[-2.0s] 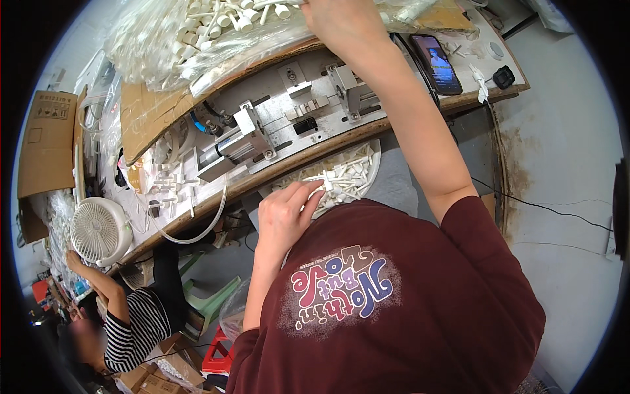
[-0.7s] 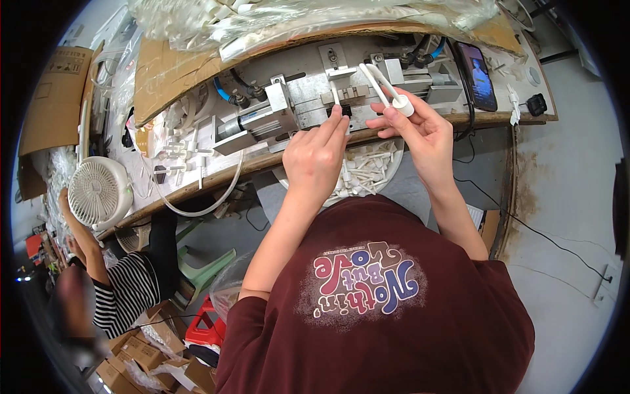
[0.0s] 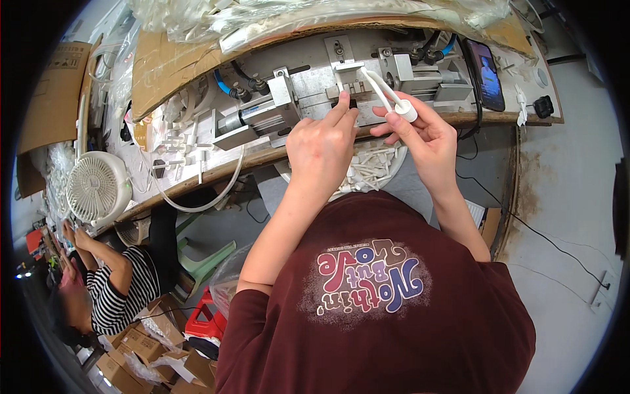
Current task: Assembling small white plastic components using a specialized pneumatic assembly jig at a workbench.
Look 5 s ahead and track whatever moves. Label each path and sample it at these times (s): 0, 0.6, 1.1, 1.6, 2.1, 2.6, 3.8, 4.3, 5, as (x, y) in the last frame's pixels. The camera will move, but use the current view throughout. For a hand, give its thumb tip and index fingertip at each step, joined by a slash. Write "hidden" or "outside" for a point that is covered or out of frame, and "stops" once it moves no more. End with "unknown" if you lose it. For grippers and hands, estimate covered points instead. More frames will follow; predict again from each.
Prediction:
white plastic applicator wand: (380, 94) (375, 95) (358, 115) (338, 85) (338, 86) hidden hidden hidden hidden
white plastic applicator wand: (396, 98) (391, 102) (380, 105) (389, 105) (392, 109) (376, 114) (339, 86) (337, 85) (351, 135)
left hand: (351, 129)/(353, 112) (353, 131)/(350, 110) (364, 145)/(366, 123) (344, 132)/(347, 111) (346, 129)/(346, 114) (379, 150)/(384, 132) (345, 134)/(347, 116) (348, 128)/(348, 114) (354, 160)/(354, 144)
right hand: (390, 118)/(386, 93) (387, 120)/(384, 96) (377, 128)/(369, 112) (383, 128)/(372, 117) (392, 130)/(372, 130) (379, 144)/(367, 147) (374, 147)/(366, 141) (369, 149)/(362, 139) (384, 145)/(377, 135)

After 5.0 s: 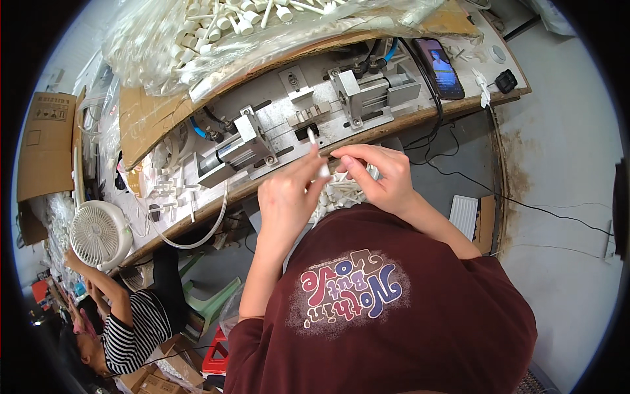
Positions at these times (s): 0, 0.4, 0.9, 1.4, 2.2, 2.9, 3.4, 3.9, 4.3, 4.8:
white plastic applicator wand: hidden hidden hidden hidden hidden hidden hidden (325, 146) (314, 172) (311, 174)
white plastic applicator wand: hidden hidden hidden hidden hidden hidden hidden (307, 134) (296, 129) (288, 131)
white plastic applicator wand: hidden hidden hidden hidden hidden hidden hidden (286, 133) (280, 139) (274, 143)
left hand: (325, 179)/(322, 164) (342, 204)/(335, 178) (333, 211)/(329, 179) (333, 210)/(330, 180) (333, 209)/(328, 174) (332, 193)/(326, 161) (238, 117)/(295, 86) (293, 133)/(315, 127) (294, 138)/(309, 139) (287, 137)/(306, 146)
right hand: (346, 159)/(337, 151) (317, 79)/(308, 65) (232, 27)/outside (244, 18)/(229, 8) (273, 10)/outside outside (282, 141)/(261, 121) (303, 144)/(319, 97) (313, 179)/(321, 164) (325, 203)/(312, 187)

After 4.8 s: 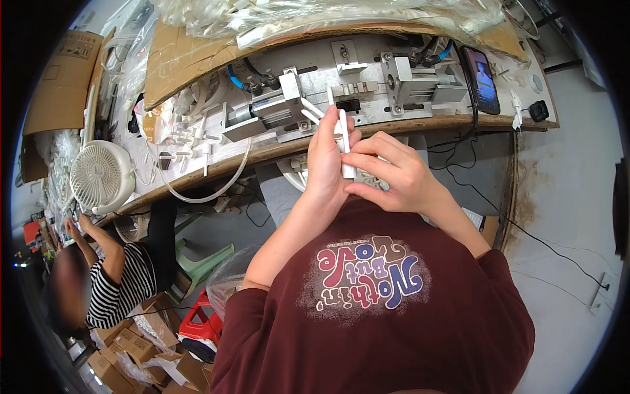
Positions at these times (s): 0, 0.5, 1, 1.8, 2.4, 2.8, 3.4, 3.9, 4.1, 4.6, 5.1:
white plastic applicator wand: (346, 148) (358, 111) (343, 84) (344, 87) hidden hidden hidden hidden hidden hidden hidden
white plastic applicator wand: (331, 100) (308, 125) (311, 134) (315, 134) (345, 121) (344, 84) (343, 85) hidden hidden hidden hidden
white plastic applicator wand: (313, 109) (291, 124) (287, 131) (289, 133) (312, 133) (294, 138) (296, 152) (320, 149) (348, 108) (343, 83) (343, 84)
white plastic applicator wand: (311, 117) (287, 128) (287, 140) (289, 144) (309, 146) (297, 149) (299, 144) (306, 122) (304, 130) (317, 113) (332, 124)
left hand: (328, 106)/(345, 119) (299, 118)/(318, 131) (300, 126)/(323, 126) (307, 130)/(318, 120) (328, 133)/(336, 119) (308, 131)/(320, 123) (259, 131)/(311, 121) (286, 122)/(331, 111) (320, 131)/(318, 108) (326, 142)/(311, 108) (336, 152)/(329, 125)
right hand: (354, 180)/(347, 160) (365, 138)/(360, 119) (360, 128)/(352, 113) (352, 134)/(347, 114) (354, 151)/(352, 131) (357, 128)/(356, 118) (349, 127)/(349, 112) (334, 176)/(324, 161) (356, 135)/(353, 117) (361, 128)/(352, 114) (358, 130)/(356, 120)

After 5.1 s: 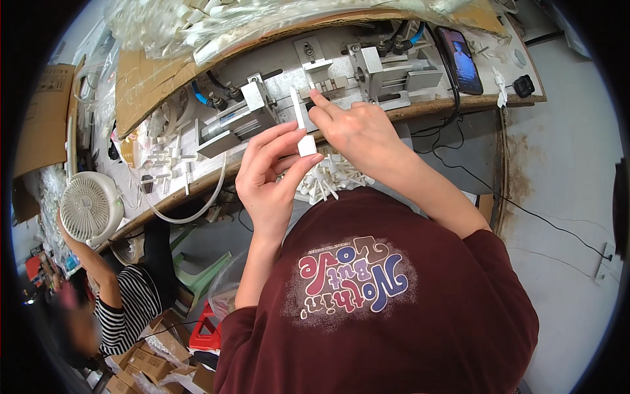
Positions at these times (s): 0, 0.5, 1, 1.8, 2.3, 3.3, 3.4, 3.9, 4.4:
white plastic applicator wand: (311, 84) (330, 148) hidden hidden hidden hidden hidden hidden hidden
white plastic applicator wand: (302, 128) (310, 119) (313, 83) (322, 113) (334, 173) hidden hidden hidden hidden
left hand: (311, 157)/(299, 130) (313, 142)/(311, 121) (329, 127)/(327, 110) (333, 140)/(327, 122) (334, 195)/(334, 181) (319, 203)/(301, 163) (319, 204)/(300, 166) (325, 183)/(299, 152) (326, 172)/(307, 164)
right hand: (333, 130)/(329, 119) (342, 166)/(342, 153) (348, 183)/(346, 167) (476, 95)/(473, 94) (483, 85)/(479, 84) (357, 192)/(352, 156) (349, 190)/(341, 156) (332, 178)/(331, 146) (326, 166)/(330, 144)

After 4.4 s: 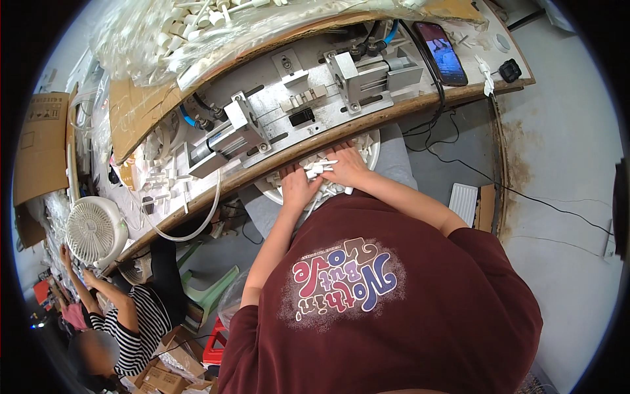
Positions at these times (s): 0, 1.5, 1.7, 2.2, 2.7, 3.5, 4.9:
left hand: (322, 179)/(303, 174) (303, 202)/(288, 185) (301, 197)/(285, 182) (255, 185)/(241, 182) (267, 189)/(254, 184) (270, 188)/(255, 184) (292, 204)/(270, 182)
right hand: (321, 174)/(323, 152) (340, 174)/(347, 155) (333, 171)/(342, 154) (354, 179)/(352, 158) (380, 154)/(380, 141) (472, 85)/(470, 79) outside

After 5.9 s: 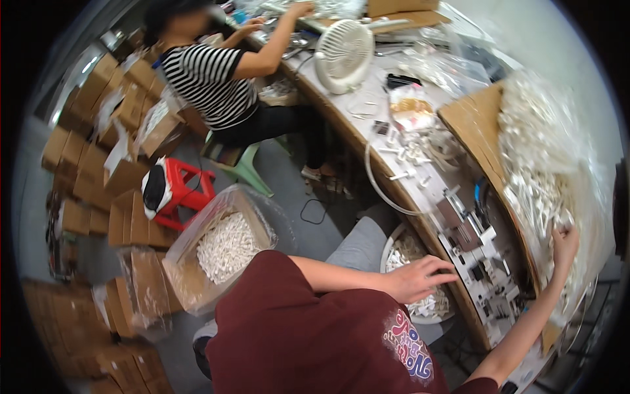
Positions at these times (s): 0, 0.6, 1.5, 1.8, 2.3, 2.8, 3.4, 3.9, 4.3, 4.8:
white plastic applicator wand: hidden hidden (474, 268) (484, 262) (486, 261) (485, 268) hidden hidden hidden hidden
white plastic applicator wand: hidden hidden (505, 311) (500, 310) (479, 311) (476, 306) (479, 269) (485, 261) (487, 274) hidden
white plastic applicator wand: hidden hidden (498, 314) (494, 315) (487, 316) (482, 315) (487, 310) (478, 309) (478, 304) (479, 272)
white plastic applicator wand: hidden hidden (493, 327) (490, 327) (482, 331) (476, 328) (481, 324) (472, 322) (470, 320) (482, 314)
left hand: (429, 291)/(456, 277) (480, 271)/(505, 249) (459, 277)/(471, 273) (461, 279)/(474, 276) (463, 279)/(472, 275) (463, 297)/(476, 285) (462, 282)/(473, 277) (461, 278)/(472, 275) (465, 312)/(483, 301) (463, 283)/(476, 280)
right hand: (558, 230)/(563, 232) (555, 246)/(556, 242) (496, 305)/(500, 297) (491, 304)/(496, 296) (483, 307)/(493, 304) (477, 307)/(488, 303) (485, 310)/(496, 299) (476, 304)/(489, 304) (473, 305)/(486, 300) (477, 297)/(495, 298)

